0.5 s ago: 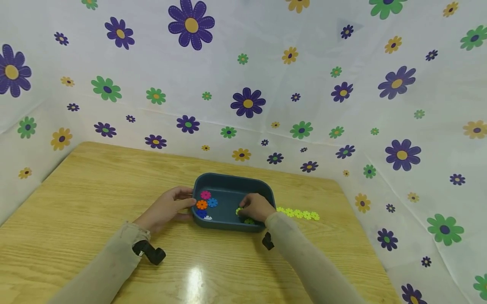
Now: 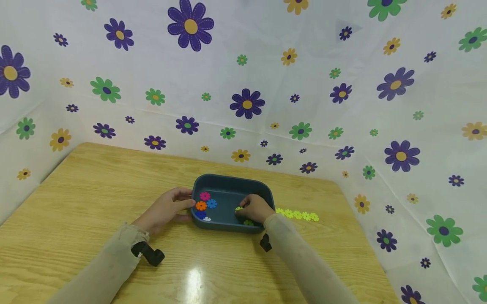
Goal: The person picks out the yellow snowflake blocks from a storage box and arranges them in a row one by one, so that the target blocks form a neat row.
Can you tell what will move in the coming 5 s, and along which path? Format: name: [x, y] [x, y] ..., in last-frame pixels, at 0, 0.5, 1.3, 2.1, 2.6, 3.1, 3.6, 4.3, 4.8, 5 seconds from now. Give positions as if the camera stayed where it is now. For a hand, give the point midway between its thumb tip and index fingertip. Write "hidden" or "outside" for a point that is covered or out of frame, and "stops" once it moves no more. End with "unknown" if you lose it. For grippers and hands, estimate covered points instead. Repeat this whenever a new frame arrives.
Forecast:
yellow snowflake block: [240, 210] [241, 207] [237, 203] [293, 195] [324, 213] [322, 217] stops
right hand: [239, 209] [240, 207] [239, 198] [294, 190] [323, 208] [321, 213] [322, 213] [284, 198] [248, 210] [243, 214]

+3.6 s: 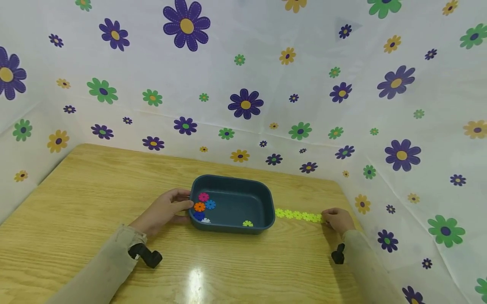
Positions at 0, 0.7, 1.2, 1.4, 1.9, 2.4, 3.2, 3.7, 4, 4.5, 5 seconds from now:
yellow snowflake block: [247, 224] [247, 224] [247, 224] [247, 224] [241, 222] [238, 217] [236, 213] [238, 210] [238, 214] [242, 207] [287, 200]
right hand: [322, 213] [283, 199] [247, 211] [242, 215] [241, 218] [238, 214] [235, 211] [236, 210] [237, 206] [241, 199] [286, 192]

